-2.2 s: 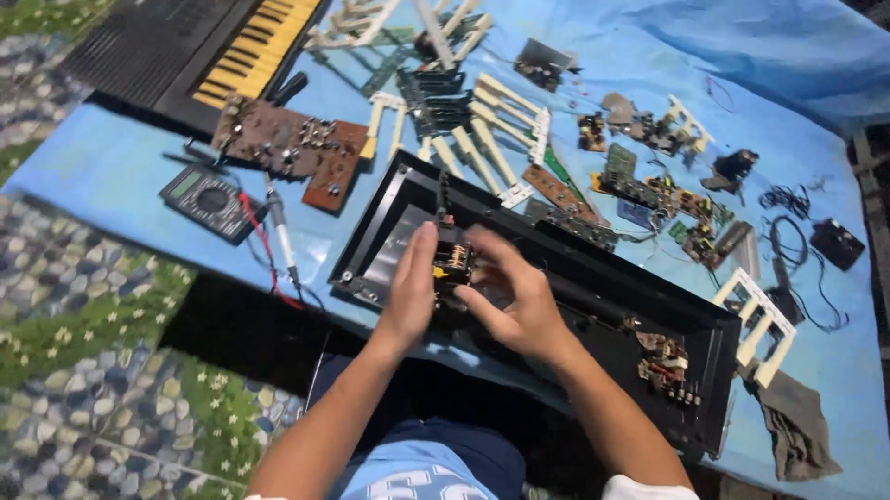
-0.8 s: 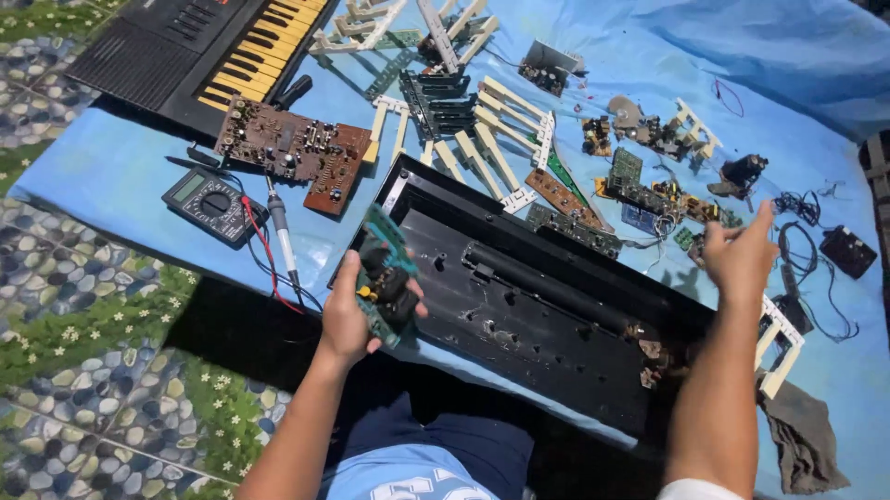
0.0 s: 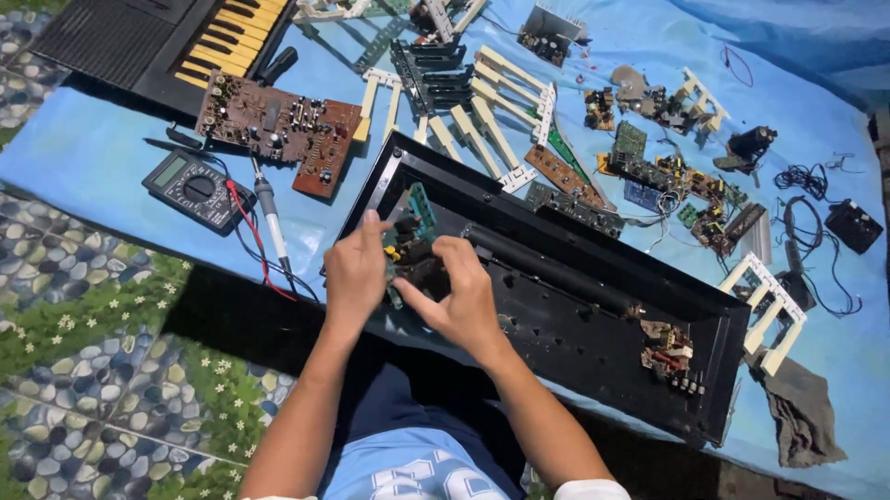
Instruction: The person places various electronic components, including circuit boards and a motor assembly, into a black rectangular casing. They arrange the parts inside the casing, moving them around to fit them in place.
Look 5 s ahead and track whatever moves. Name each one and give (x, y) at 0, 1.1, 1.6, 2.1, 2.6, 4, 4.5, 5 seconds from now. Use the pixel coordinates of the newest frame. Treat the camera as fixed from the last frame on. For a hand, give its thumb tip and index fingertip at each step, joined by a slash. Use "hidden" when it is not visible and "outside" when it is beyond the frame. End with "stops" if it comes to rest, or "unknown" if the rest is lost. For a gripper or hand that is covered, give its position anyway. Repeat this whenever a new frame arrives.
teal-green circuit board with black components: (413, 247) (394, 240) (399, 240) (477, 235) (505, 248) (732, 369) (482, 321) (423, 340)
left hand: (370, 211)/(395, 228) (343, 236)/(345, 239) (342, 236)/(344, 239) (339, 238)/(343, 241) (339, 235)/(346, 241) (350, 250)/(342, 228) (471, 312)/(501, 302) (405, 316)/(448, 315)
right hand: (398, 281)/(430, 251) (379, 257)/(407, 252) (395, 264)/(419, 244) (482, 269)/(501, 245) (518, 279)/(536, 253) (740, 406)/(769, 400) (510, 367)/(524, 350) (668, 369)/(697, 339)

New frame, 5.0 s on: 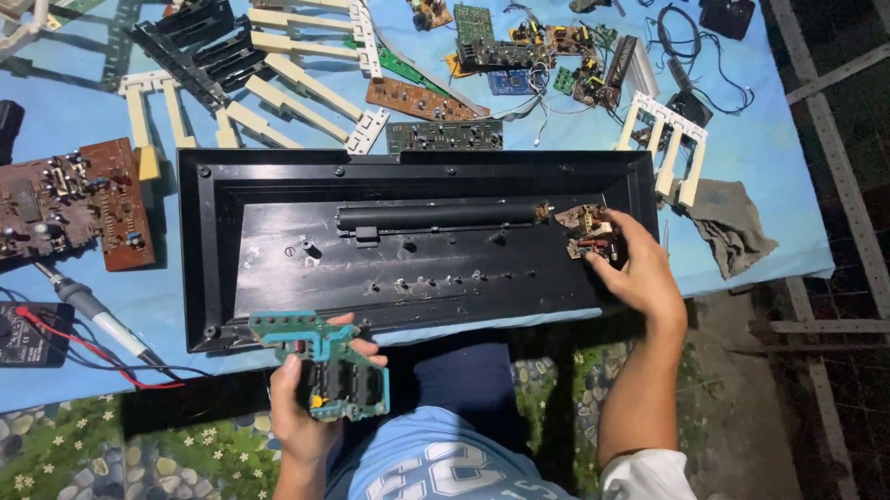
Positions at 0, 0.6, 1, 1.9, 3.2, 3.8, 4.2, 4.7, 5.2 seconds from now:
teal-green circuit board with black components: (328, 367) (292, 395) (284, 403) (258, 424) (256, 327) (252, 321) (235, 358) (210, 385) (212, 388)
small brown circuit board with coils and jacks: (590, 233) (595, 234) (595, 180) (276, 288) (627, 211) (580, 207) (337, 259) (272, 292) (277, 280)
left hand: (291, 358)/(349, 323) (251, 387)/(309, 345) (240, 395)/(302, 352) (210, 420)/(270, 368) (208, 311)/(295, 313) (183, 309)/(247, 299) (171, 353)/(253, 371) (143, 400)/(223, 403) (137, 395)/(236, 402)
right hand: (591, 254)/(608, 211) (607, 247)/(613, 221) (604, 198)/(617, 171) (275, 334)/(274, 261) (626, 230)/(645, 214) (584, 242)/(600, 198) (350, 293)/(343, 238) (277, 324)/(284, 275) (293, 316)/(287, 263)

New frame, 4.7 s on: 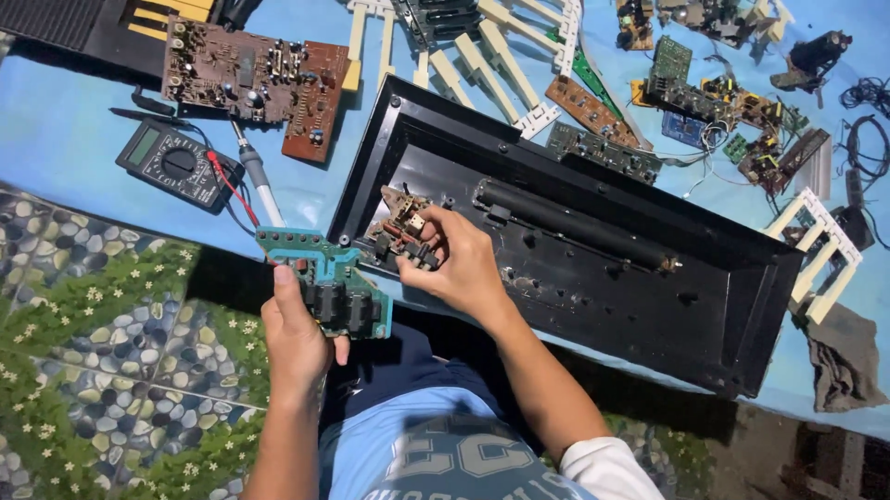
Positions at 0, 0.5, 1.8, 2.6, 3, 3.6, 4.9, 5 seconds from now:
teal-green circuit board with black components: (331, 287) (331, 291) (543, 280) (707, 323) (703, 301) (710, 304) (731, 290) (735, 294)
small brown circuit board with coils and jacks: (406, 231) (421, 221) (853, 280) stops
left hand: (280, 275)/(333, 307) (279, 269)/(341, 311) (527, 256)/(547, 286) (536, 295)/(544, 289) (539, 315)/(542, 313) stops
right hand: (400, 260)/(423, 220) (421, 259)/(436, 211) (546, 371)/(589, 284) (711, 358)/(741, 347) (708, 328)/(738, 319) (718, 331)/(749, 327) (755, 319)/(778, 311) (760, 328)/(789, 318)

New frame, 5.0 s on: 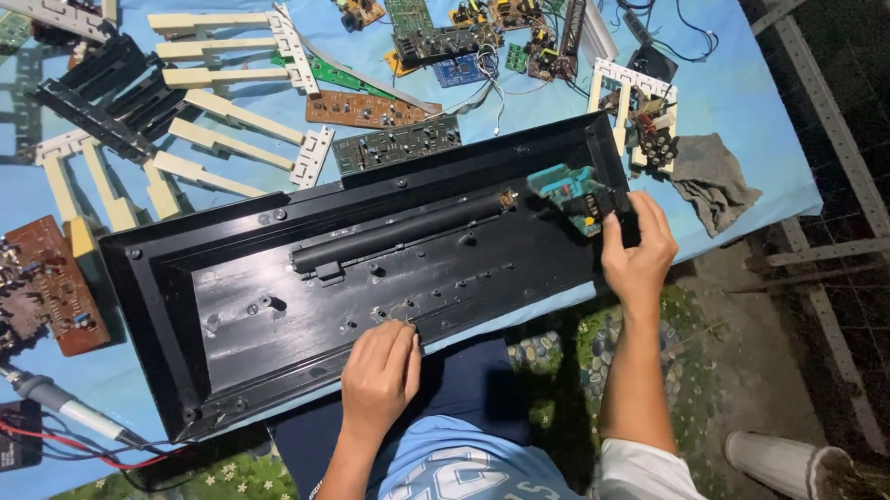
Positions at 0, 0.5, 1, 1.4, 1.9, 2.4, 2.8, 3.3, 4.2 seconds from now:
teal-green circuit board with black components: (580, 197) (537, 244) (567, 218) (574, 226) (564, 228) (561, 232) (562, 233) (563, 232) (567, 203)
right hand: (613, 216)/(630, 193) (575, 240)/(566, 216) (602, 202)/(585, 179) (604, 208)/(580, 188) (595, 209)/(578, 186) (561, 264)/(573, 202) (570, 256)/(579, 193) (586, 230)/(573, 190) (575, 212)/(598, 208)

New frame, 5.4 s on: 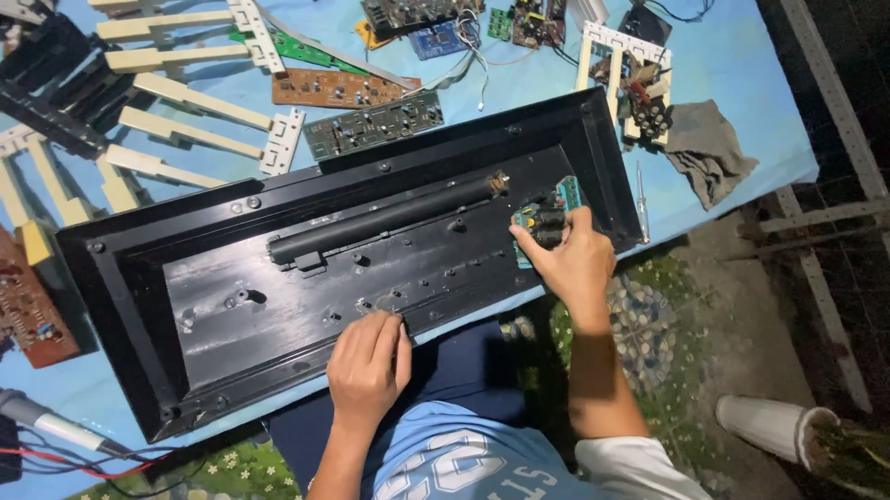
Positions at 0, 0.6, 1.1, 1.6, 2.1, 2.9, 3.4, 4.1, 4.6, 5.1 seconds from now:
teal-green circuit board with black components: (547, 222) (555, 214) (557, 213) (546, 189) (553, 211) (555, 203) (556, 201) (556, 204) stops
left hand: (398, 325)/(397, 321) (399, 328)/(398, 323) (401, 328)/(399, 322) (405, 311)/(392, 299) (402, 339)/(400, 313) (396, 342)/(402, 315) (397, 342)/(403, 313) (398, 339)/(404, 313) (393, 344)/(400, 313) (393, 348)/(399, 315)
right hand: (518, 232)/(567, 233) (545, 236)/(572, 216) (544, 236)/(576, 214) (537, 210)/(566, 189) (548, 236)/(573, 212) (548, 228)/(572, 217) (548, 226)/(577, 220) (545, 229)/(576, 228) (631, 162)/(656, 151) (634, 118)/(665, 110)

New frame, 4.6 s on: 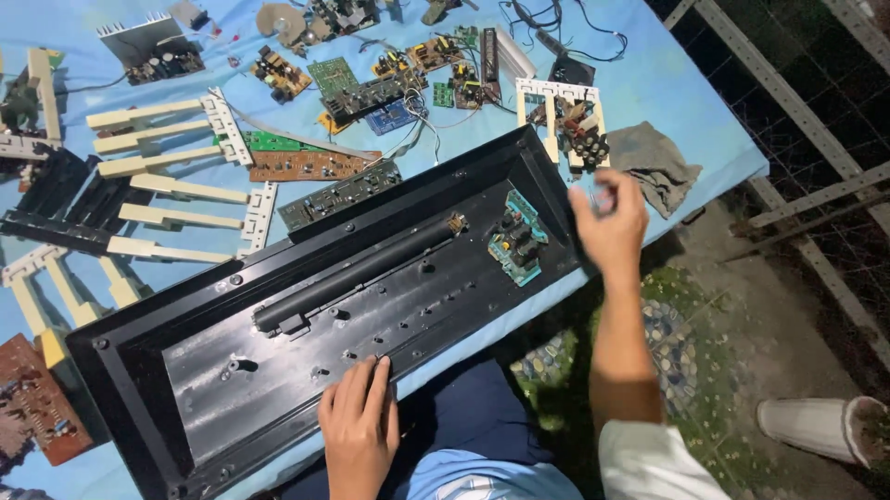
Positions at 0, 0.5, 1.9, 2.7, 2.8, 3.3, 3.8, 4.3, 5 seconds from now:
small brown circuit board with coils and jacks: (581, 135) (584, 132) (323, 358) (218, 435) (218, 432) (212, 444) (204, 412) (192, 415) (256, 363)
left hand: (386, 394)/(386, 362) (386, 397)/(386, 364) (299, 451)/(299, 435) (170, 481)/(143, 472) (169, 481)/(143, 471) (163, 488)/(142, 474) stops
right hand: (576, 191)/(595, 177) (577, 151)/(605, 139) (366, 375)/(360, 353) (254, 459)/(243, 428) (255, 457)/(242, 427) (269, 450)/(255, 431) (257, 422)/(243, 403) (246, 426)/(234, 408) (302, 380)/(293, 359)

